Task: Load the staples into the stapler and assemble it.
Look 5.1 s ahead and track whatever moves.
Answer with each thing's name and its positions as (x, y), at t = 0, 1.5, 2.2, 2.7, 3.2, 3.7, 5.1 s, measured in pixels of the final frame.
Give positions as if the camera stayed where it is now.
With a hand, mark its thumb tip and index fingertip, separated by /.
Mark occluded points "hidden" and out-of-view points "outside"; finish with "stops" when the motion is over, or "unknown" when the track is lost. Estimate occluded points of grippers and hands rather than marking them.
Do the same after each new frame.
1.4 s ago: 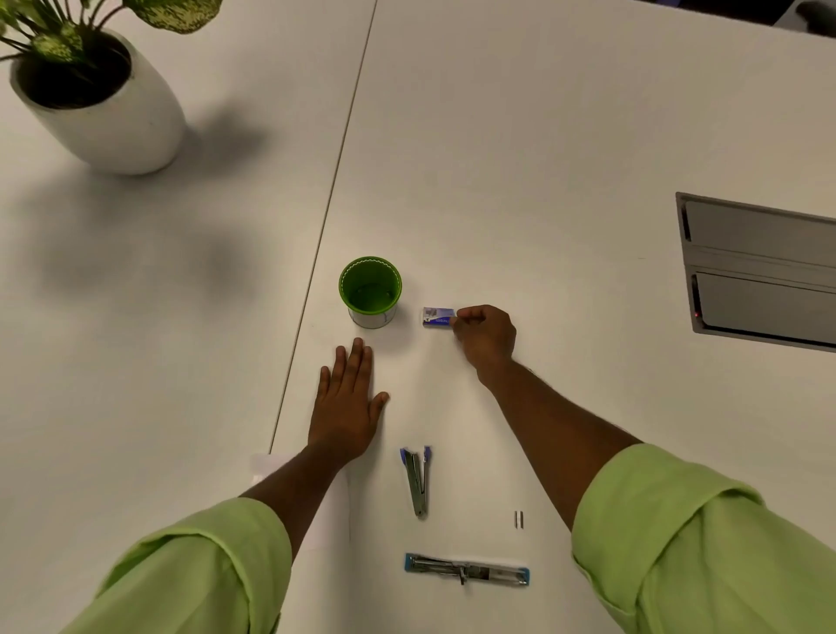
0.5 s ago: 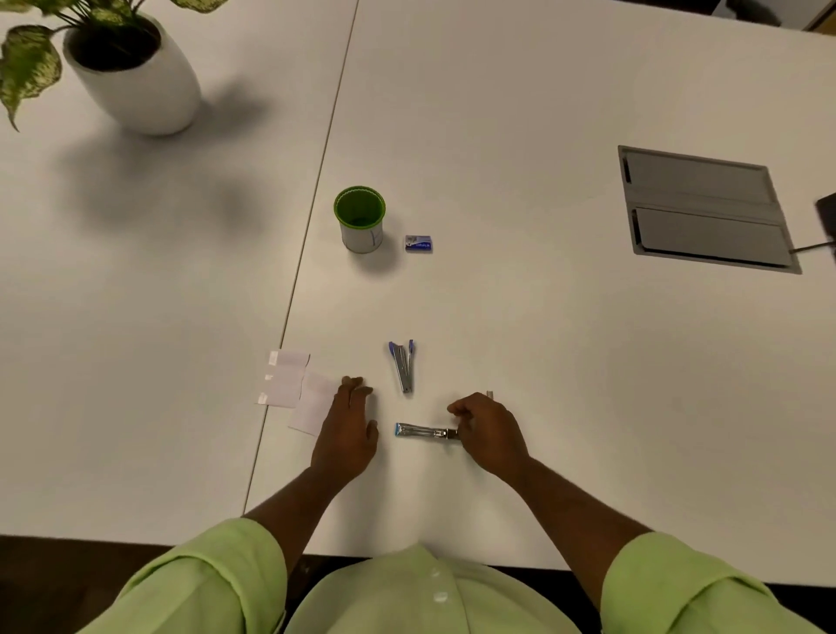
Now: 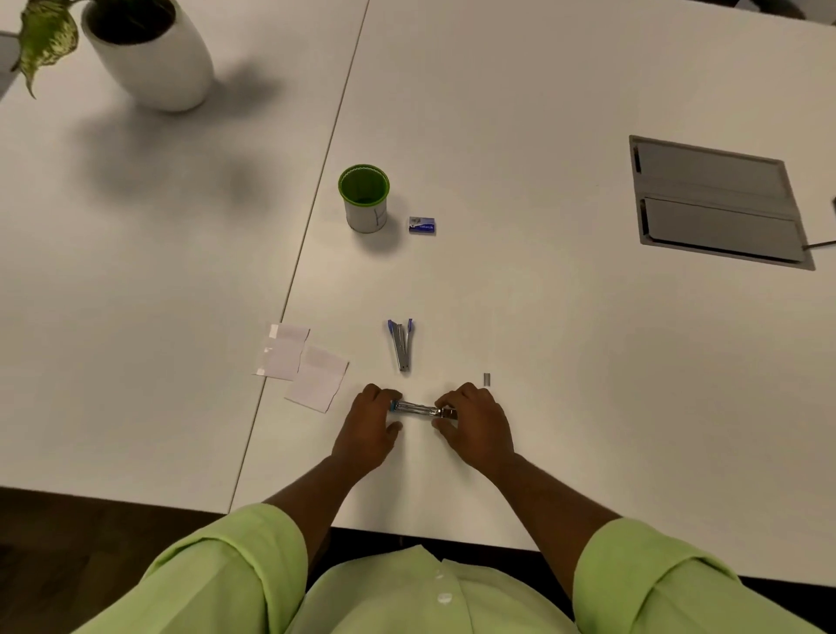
metal stapler with teal tips: (440, 412) (433, 397) (435, 390) (424, 384) (418, 385) (415, 379) (410, 362)
small strip of staples: (487, 379) (489, 378) (476, 376) (440, 364) (425, 370) (410, 353) hidden
left hand: (398, 426)/(399, 397) (424, 369)/(428, 372) (416, 364)/(430, 363) (405, 360)/(421, 361) (398, 360)/(411, 360) (395, 357)/(411, 355) (400, 357)/(420, 355)
right hand: (435, 421)/(438, 406) (490, 385)/(490, 376) (472, 380)/(476, 374) (427, 368)/(440, 359) (424, 376)/(424, 370) (412, 352)/(413, 352) (414, 362)/(415, 361)

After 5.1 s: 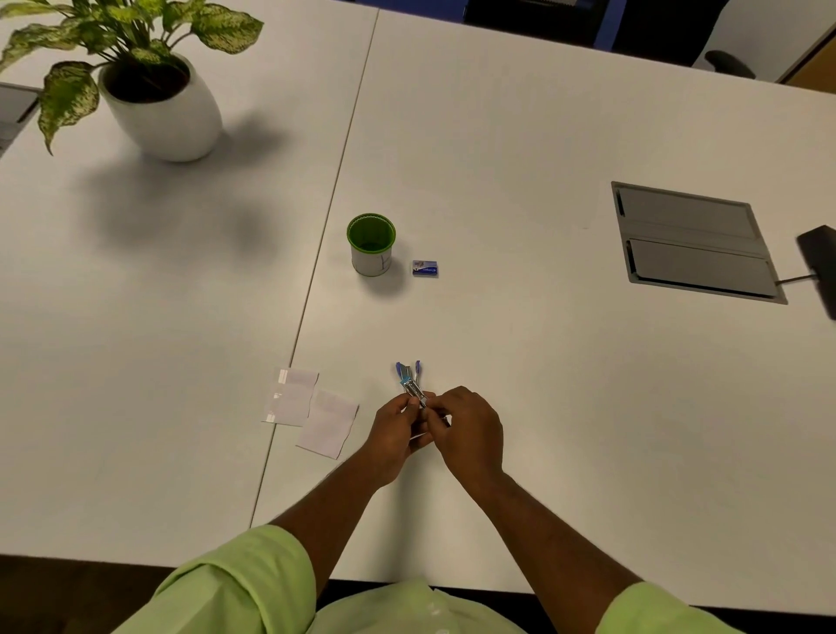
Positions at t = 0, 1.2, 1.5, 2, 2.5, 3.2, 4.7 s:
metal stapler with teal tips: (422, 405) (437, 423) (440, 431) (408, 421) (415, 423) (428, 432) (431, 417)
left hand: (413, 401)/(432, 399) (416, 402)/(436, 409) (412, 404)/(432, 413) (391, 406)/(412, 419) (407, 409)/(426, 422) (402, 402)/(421, 417) (437, 435)/(441, 427)
right hand: (429, 407)/(429, 405) (432, 406)/(431, 408) (422, 403)/(428, 415) (411, 412)/(408, 414) (418, 418)/(422, 417) (443, 418)/(439, 427) (456, 394)/(443, 391)

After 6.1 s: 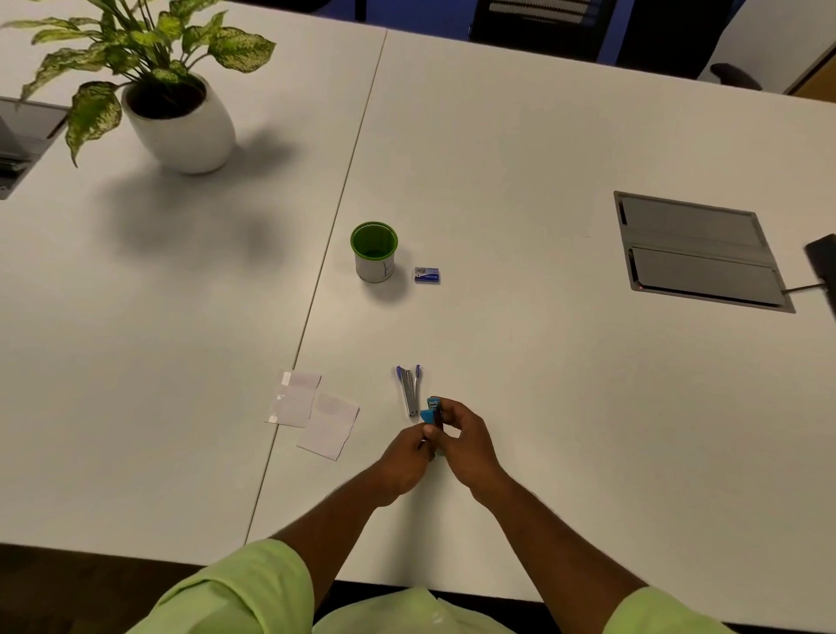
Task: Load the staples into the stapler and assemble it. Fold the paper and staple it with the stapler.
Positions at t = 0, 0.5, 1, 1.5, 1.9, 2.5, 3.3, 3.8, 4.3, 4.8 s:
metal stapler with teal tips: (434, 418) (454, 420) (467, 417) (466, 412) (465, 415) stops
small white paper: (328, 426) (328, 426) (328, 426) (328, 426) (330, 416) (350, 417) (357, 418) (368, 406) stops
left hand: (430, 438)/(442, 433) (397, 418)/(399, 403) (324, 426)/(321, 389) (325, 435)/(327, 386) (323, 429)/(323, 402) (351, 402)/(350, 391) (347, 403)/(358, 398) (363, 402)/(365, 400) (368, 398)/(368, 400) (371, 406)/(368, 409)
right hand: (427, 429)/(433, 400) (440, 430)/(456, 407) (457, 425)/(475, 414) (455, 415)/(485, 400) (429, 407)/(442, 396) (370, 419)/(381, 405) (390, 422)/(376, 410) (398, 407)/(386, 400) (385, 412)/(389, 396) (387, 416)/(391, 400)

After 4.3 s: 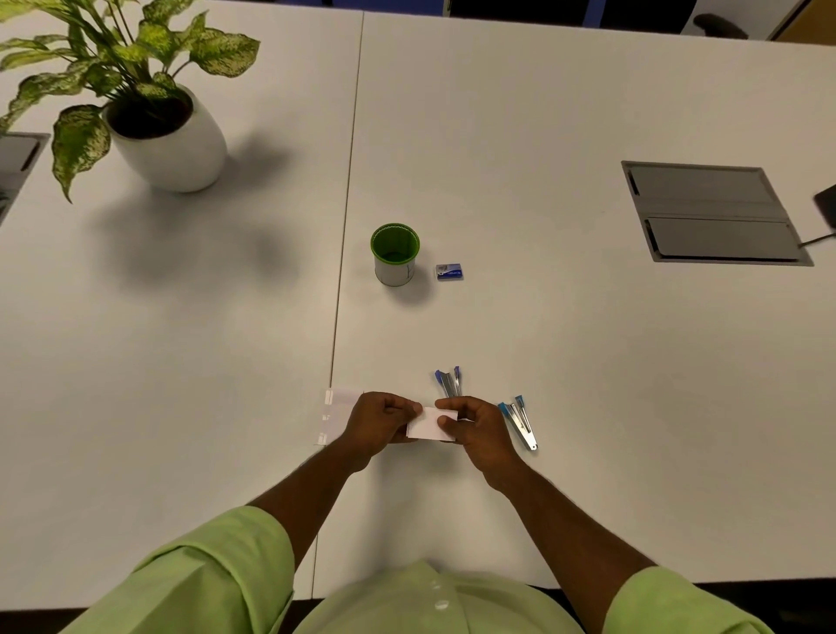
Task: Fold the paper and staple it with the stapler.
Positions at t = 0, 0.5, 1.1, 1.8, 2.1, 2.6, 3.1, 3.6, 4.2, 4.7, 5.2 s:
metal stapler with teal tips: (521, 422) (521, 422) (521, 422) (521, 422) (521, 422) (516, 413) (487, 438) (497, 440) (527, 460) (548, 461) (541, 436)
small white paper: (431, 424) (433, 429) (436, 436) (444, 424) (441, 429) (442, 428) (461, 425) (483, 439) (526, 459) (522, 459) (514, 442)
left hand: (417, 410)/(418, 411) (421, 417)/(419, 421) (431, 418)/(423, 420) (429, 418)/(421, 419) (426, 423)/(418, 422) (423, 420)/(423, 417) (440, 414)/(436, 410) (459, 425)/(456, 422) (492, 441)/(489, 437) (485, 442)/(479, 440) (492, 434)/(477, 422)
right hand: (437, 421)/(438, 405) (440, 426)/(442, 409) (440, 413)/(436, 414) (452, 421)/(452, 420) (473, 420)/(473, 417) (505, 421)/(518, 401) (469, 439)/(469, 415) (477, 425)/(472, 433) (501, 450)/(501, 441) (522, 440)/(516, 450) (533, 419)/(516, 419)

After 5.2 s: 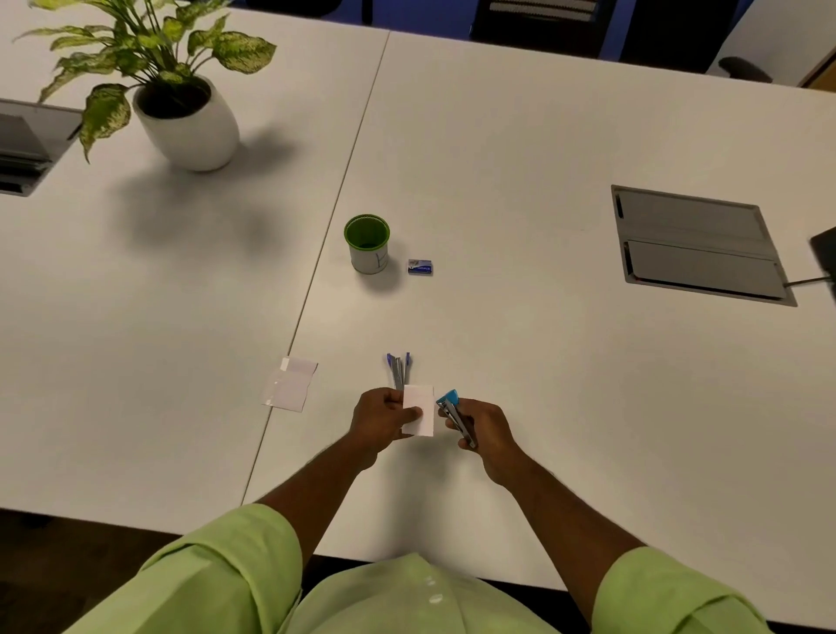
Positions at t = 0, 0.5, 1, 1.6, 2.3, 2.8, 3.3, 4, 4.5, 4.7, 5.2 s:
metal stapler with teal tips: (457, 417) (470, 355) (471, 347) hidden hidden hidden hidden hidden hidden (472, 364) (472, 364)
small white paper: (418, 410) (402, 376) (403, 360) (403, 372) (413, 379) (411, 383) (404, 377) (398, 365) (390, 289) (382, 245) (365, 230)
left hand: (420, 413)/(408, 401) (391, 370)/(392, 368) (393, 352)/(394, 353) (392, 366)/(397, 367) (388, 364)/(395, 369) (394, 384)/(392, 376) (388, 381)/(392, 381) (378, 371)/(381, 366) (349, 313)/(344, 304) (346, 306)/(332, 285) (353, 303)/(335, 276)
right hand: (463, 407)/(449, 405) (464, 366)/(473, 363) (466, 357)/(478, 350) (441, 370)/(440, 342) (417, 381)/(421, 374) (412, 382)/(412, 371) (415, 381)/(410, 374) (419, 360)/(419, 353) (410, 285)/(409, 281) (405, 242)/(401, 236) (376, 215)/(372, 216)

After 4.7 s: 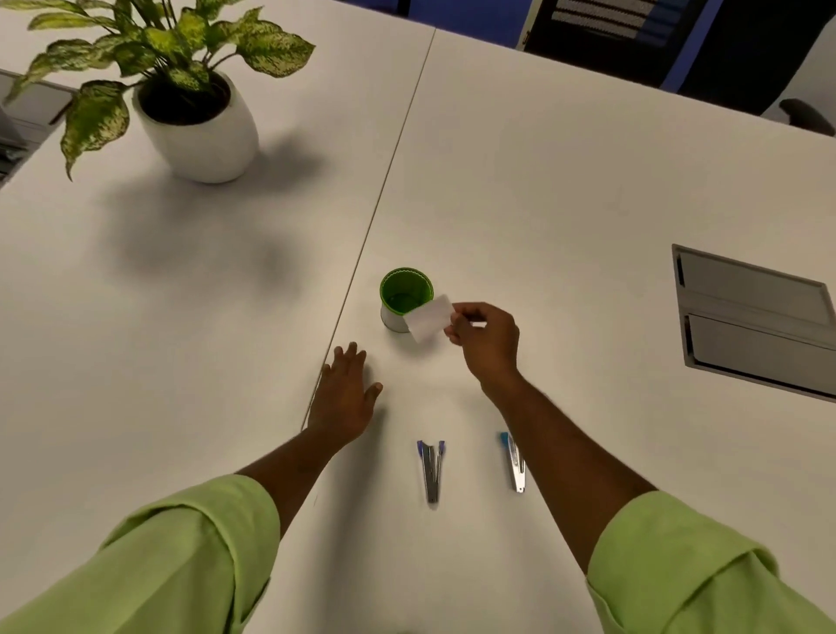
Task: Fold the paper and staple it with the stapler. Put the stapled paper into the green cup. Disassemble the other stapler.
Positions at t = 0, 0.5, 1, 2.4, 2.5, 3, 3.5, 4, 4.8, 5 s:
small white paper: (428, 318) (405, 290) stops
metal stapler with dark blue tips: (431, 471) (431, 471) (431, 471) (431, 471) (431, 471) (427, 466) (423, 494) (463, 527) (492, 567) (489, 572)
left hand: (376, 381)/(359, 349) (381, 371)/(362, 333) (380, 370)/(361, 335) (401, 476)/(408, 460) (406, 480)/(415, 464) (407, 478)/(411, 460) (417, 464)/(436, 474) (452, 486)/(470, 494) (473, 522)/(501, 530) (469, 523)/(498, 531)
right hand: (458, 320)/(454, 313) (422, 276)/(416, 274) (418, 280)/(411, 275) (422, 483)/(452, 463) (422, 485)/(448, 467) (426, 490)/(431, 479) (432, 505)/(424, 504) (476, 505)/(471, 493) (494, 538)/(494, 538) (493, 543)/(495, 546)

